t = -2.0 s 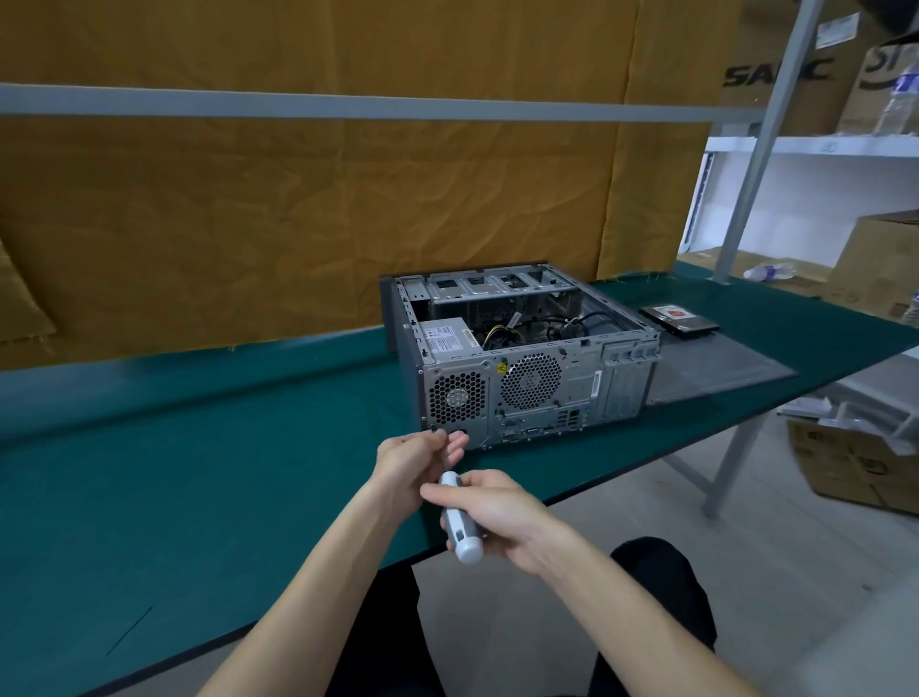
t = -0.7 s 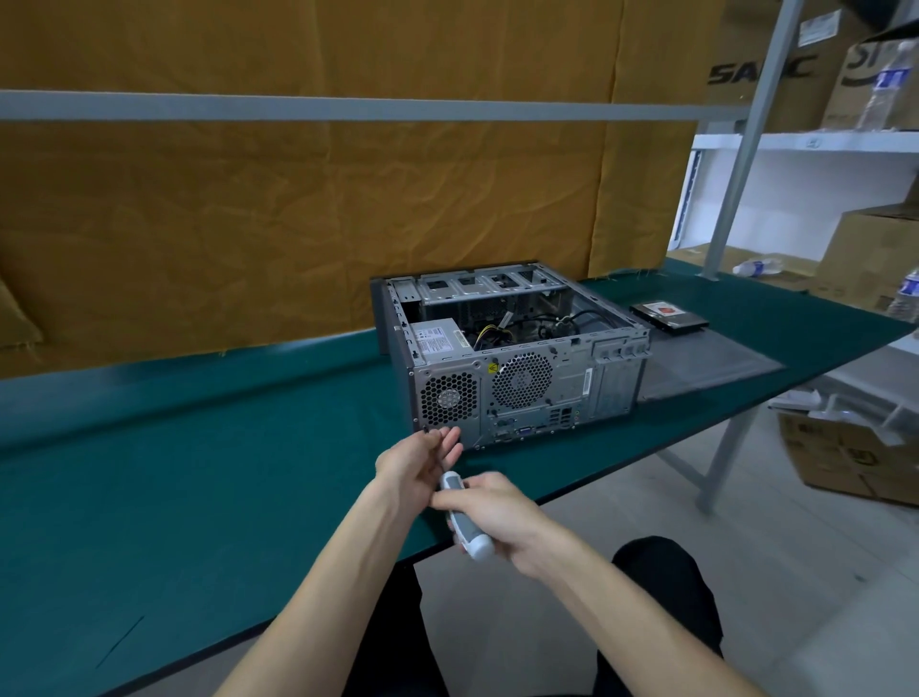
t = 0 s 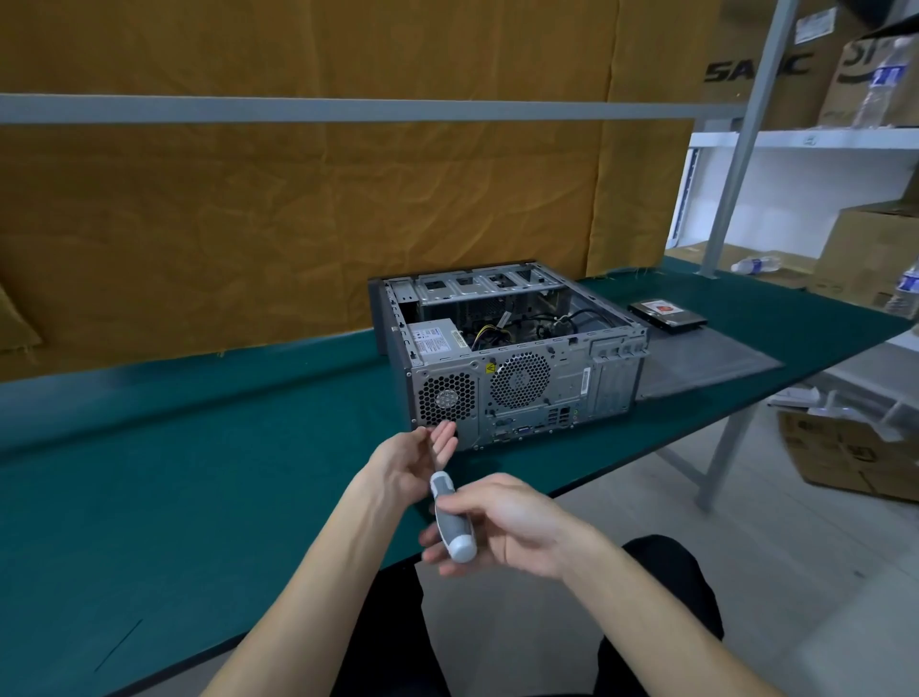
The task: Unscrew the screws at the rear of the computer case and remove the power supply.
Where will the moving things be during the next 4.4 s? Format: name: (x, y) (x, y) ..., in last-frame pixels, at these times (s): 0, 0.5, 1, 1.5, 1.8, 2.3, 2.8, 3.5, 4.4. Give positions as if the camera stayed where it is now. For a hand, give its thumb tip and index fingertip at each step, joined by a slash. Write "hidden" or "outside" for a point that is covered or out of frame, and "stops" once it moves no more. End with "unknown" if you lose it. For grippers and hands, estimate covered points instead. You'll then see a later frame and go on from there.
white and gray screwdriver: (445, 494) (460, 503) (465, 512) (484, 503) (481, 502) (479, 502) (470, 508) (458, 516) (453, 512)
small silver screw: hidden (423, 434) (391, 455) (373, 472) hidden hidden hidden hidden hidden
left hand: (428, 429)/(449, 423) (429, 433)/(436, 433) (386, 449)/(391, 454) (387, 465)/(390, 464) (403, 455)/(406, 458) (443, 460)/(447, 466) (440, 459)/(443, 463) stops
right hand: (434, 506)/(431, 519) (436, 540)/(456, 532) (473, 548)/(466, 543) (487, 535)/(480, 532) (486, 533)/(479, 532) (481, 531)/(480, 526) (455, 532)/(463, 532) (447, 530)/(436, 543) (429, 526)/(444, 532)

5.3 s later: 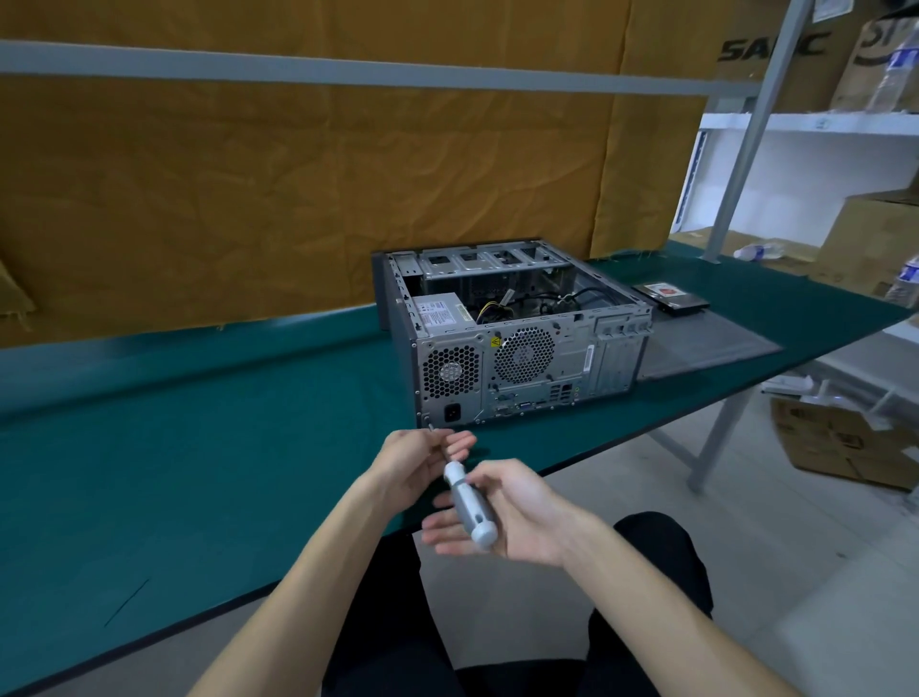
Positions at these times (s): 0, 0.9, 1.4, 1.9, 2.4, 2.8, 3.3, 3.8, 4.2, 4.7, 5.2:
small silver screw: hidden hidden (430, 425) (429, 424) (430, 424) (428, 424) hidden hidden hidden (429, 421) (394, 436)
left hand: (444, 440)/(459, 440) (446, 439)/(449, 441) (450, 438)/(429, 424) (435, 447)/(428, 420) (437, 443)/(429, 425) (433, 439)/(430, 425) (433, 422)/(441, 431) (431, 418)/(436, 428) (429, 419)/(436, 427) (432, 420)/(440, 427) (382, 430)/(384, 431)
right hand: (451, 484)/(435, 508) (439, 507)/(448, 501) (431, 496)/(441, 501) (432, 498)/(432, 506) (448, 492)/(437, 501) (443, 493)/(437, 501) (444, 492)/(446, 499) (446, 490)/(455, 482) (449, 483)/(453, 481) (451, 494)/(460, 497) (450, 507)/(457, 496)

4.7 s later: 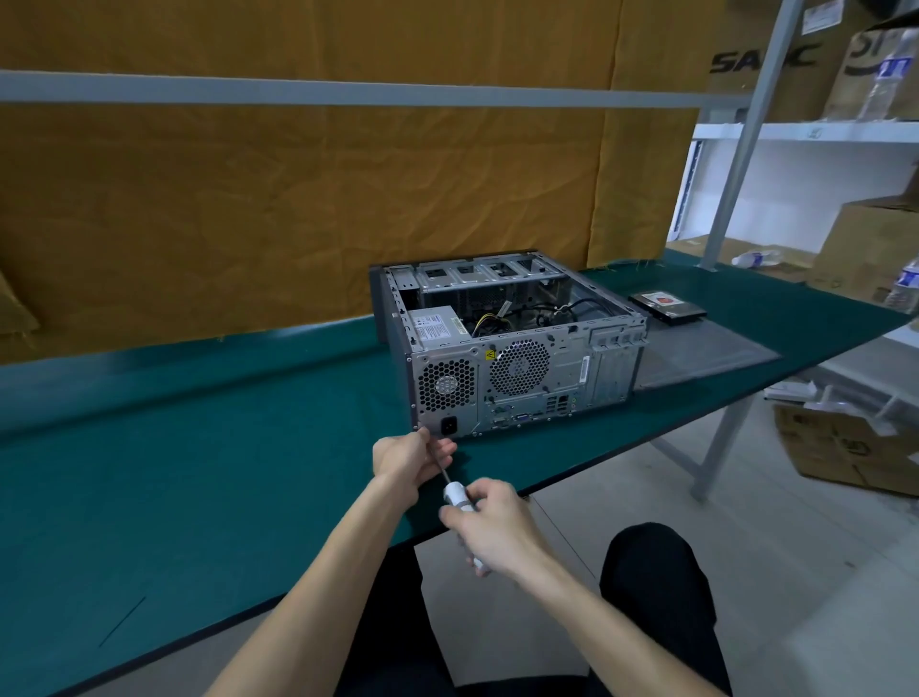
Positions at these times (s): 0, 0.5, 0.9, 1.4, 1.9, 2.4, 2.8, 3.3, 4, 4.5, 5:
white and gray screwdriver: (458, 499) (455, 507) (492, 492) (512, 490) stops
small silver screw: (425, 434) (390, 450) (386, 462) stops
left hand: (428, 433)/(436, 440) (378, 444)/(380, 445) (382, 456)/(383, 451) (451, 457)/(452, 451) (481, 450)/(483, 442) (476, 450)/(483, 445) (476, 461)/(504, 442) (480, 463)/(506, 443) (489, 468)/(515, 446) (489, 469)/(505, 450) (485, 465)/(510, 438)
right hand: (446, 508)/(456, 511) (445, 521)/(453, 510) (481, 504)/(490, 500) (504, 502)/(508, 505) (507, 501)/(513, 509) (500, 489)/(502, 505) (495, 489)/(497, 511) (510, 481)/(491, 517) (500, 488)/(504, 512) (494, 498)/(495, 517) (497, 501)/(514, 505)

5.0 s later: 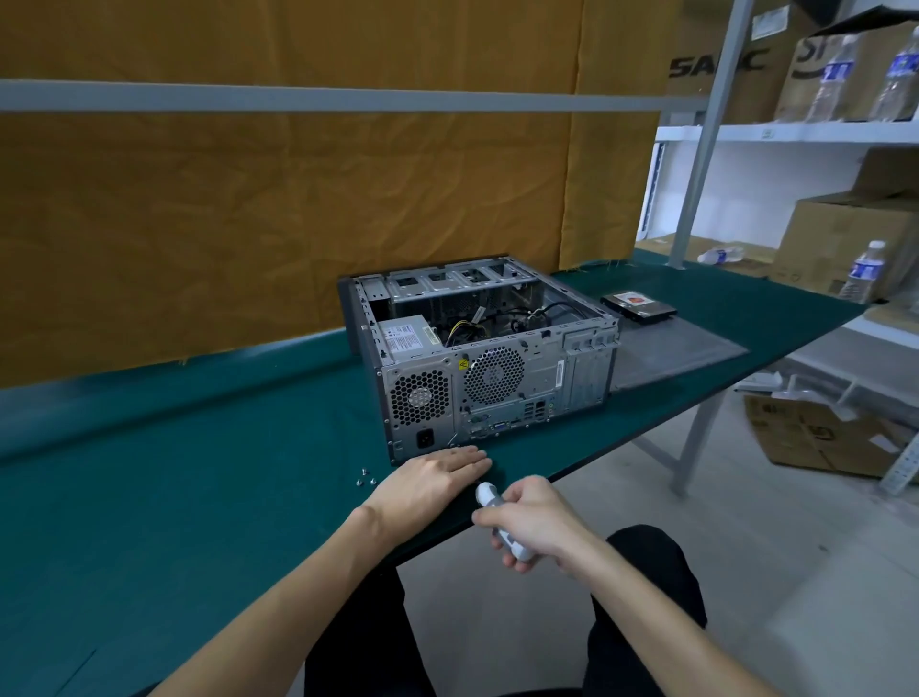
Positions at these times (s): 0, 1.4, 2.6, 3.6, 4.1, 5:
white and gray screwdriver: (488, 497) (485, 510) (496, 501) (503, 501) (503, 489) (512, 483)
left hand: (464, 477)/(488, 448) (459, 490)/(470, 477) (443, 458)/(454, 440) (433, 455)/(449, 446) (448, 440)/(456, 437) (443, 443)/(448, 437)
right hand: (477, 515)/(494, 519) (469, 505)/(474, 529) (479, 528)/(495, 513) (504, 511)/(511, 517) (513, 502)/(519, 499) (524, 498)/(528, 477)

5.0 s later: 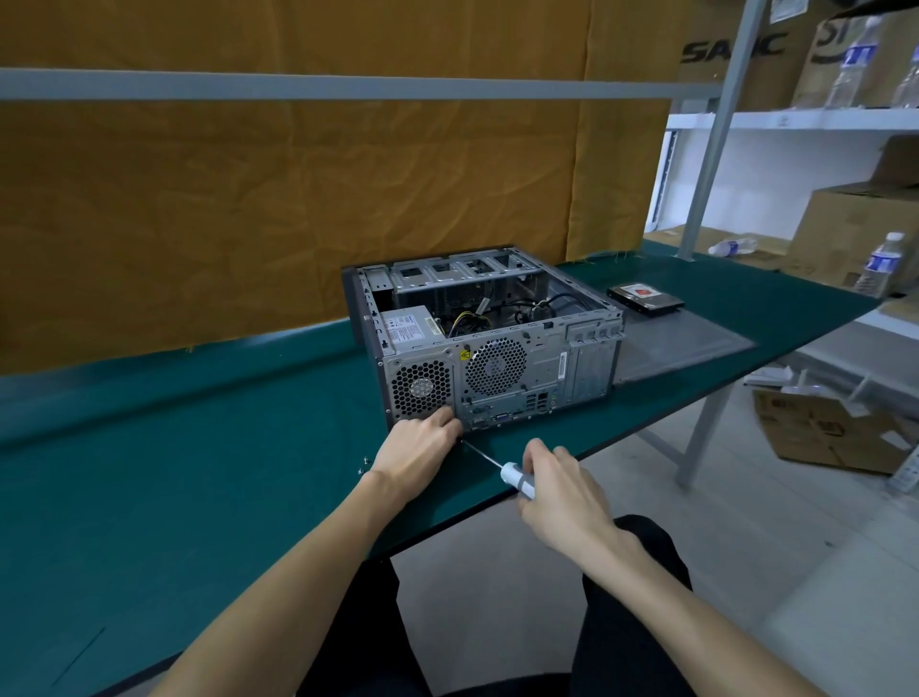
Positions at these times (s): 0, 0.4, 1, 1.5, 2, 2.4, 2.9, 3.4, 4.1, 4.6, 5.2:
white and gray screwdriver: (513, 474) (522, 469) (483, 465) (500, 465) (501, 468) (500, 469) (485, 465) (478, 468) (487, 476) (485, 469) (477, 467)
small silver screw: hidden (438, 442) (350, 481) stops
left hand: (444, 434)/(449, 428) (432, 444)/(434, 439) (361, 480)/(360, 481) (408, 453)/(416, 458) (466, 425)/(470, 426) (469, 425)/(472, 427) (461, 418)/(469, 426) (462, 422)/(475, 422) (472, 424)/(485, 428) (465, 423)/(476, 423) (468, 422)/(471, 425)
right hand: (524, 489)/(528, 469) (534, 490)/(536, 470) (489, 489)/(492, 474) (502, 488)/(497, 485) (505, 493)/(507, 494) (502, 492)/(494, 493) (476, 467)/(461, 485) (469, 471)/(473, 492) (460, 456)/(466, 481) (470, 448)/(460, 471) (461, 470)/(460, 473)

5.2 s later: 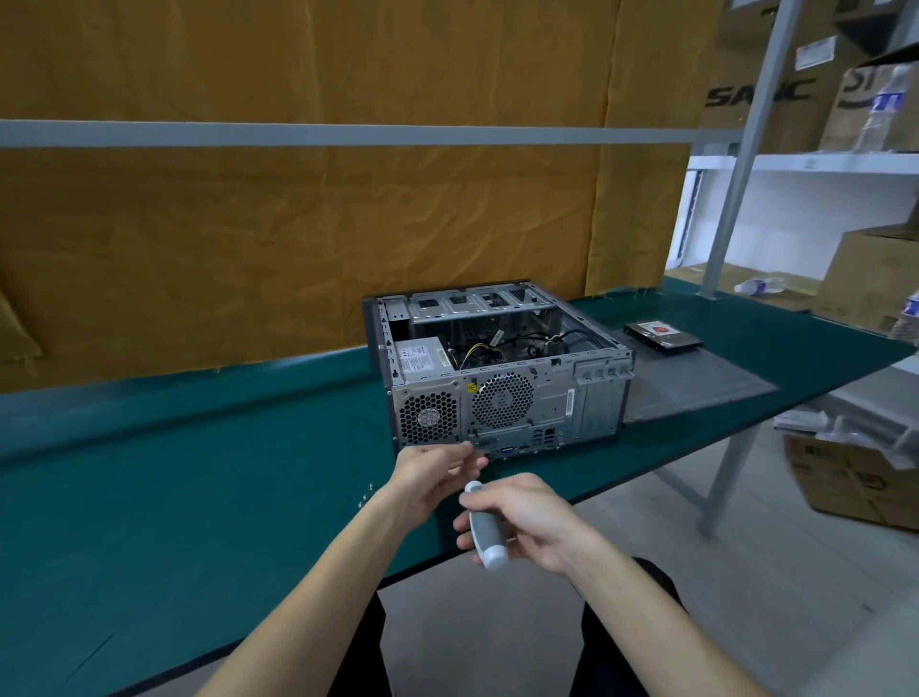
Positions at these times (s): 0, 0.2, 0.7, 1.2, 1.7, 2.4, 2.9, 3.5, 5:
white and gray screwdriver: (477, 500) (474, 504) (468, 509) (483, 503) (488, 504) (494, 506) (502, 516) (411, 485) (425, 478)
small silver screw: hidden hidden hidden hidden (458, 438) (462, 439) (436, 461) (347, 506) hidden
left hand: (472, 453)/(475, 457) (470, 456)/(477, 452) (465, 458)/(472, 452) (464, 452)/(473, 449) (463, 437)/(472, 442) (464, 438)/(471, 444) (424, 449)/(427, 448) (347, 510)/(353, 502) (362, 490)/(373, 487)
right hand: (460, 502)/(460, 505) (452, 488)/(451, 508) (468, 502)/(462, 511) (466, 506)/(466, 516) (466, 515)/(475, 519) (490, 514)/(494, 530) (497, 531)/(507, 532) (409, 494)/(417, 493) (416, 495)/(428, 498)

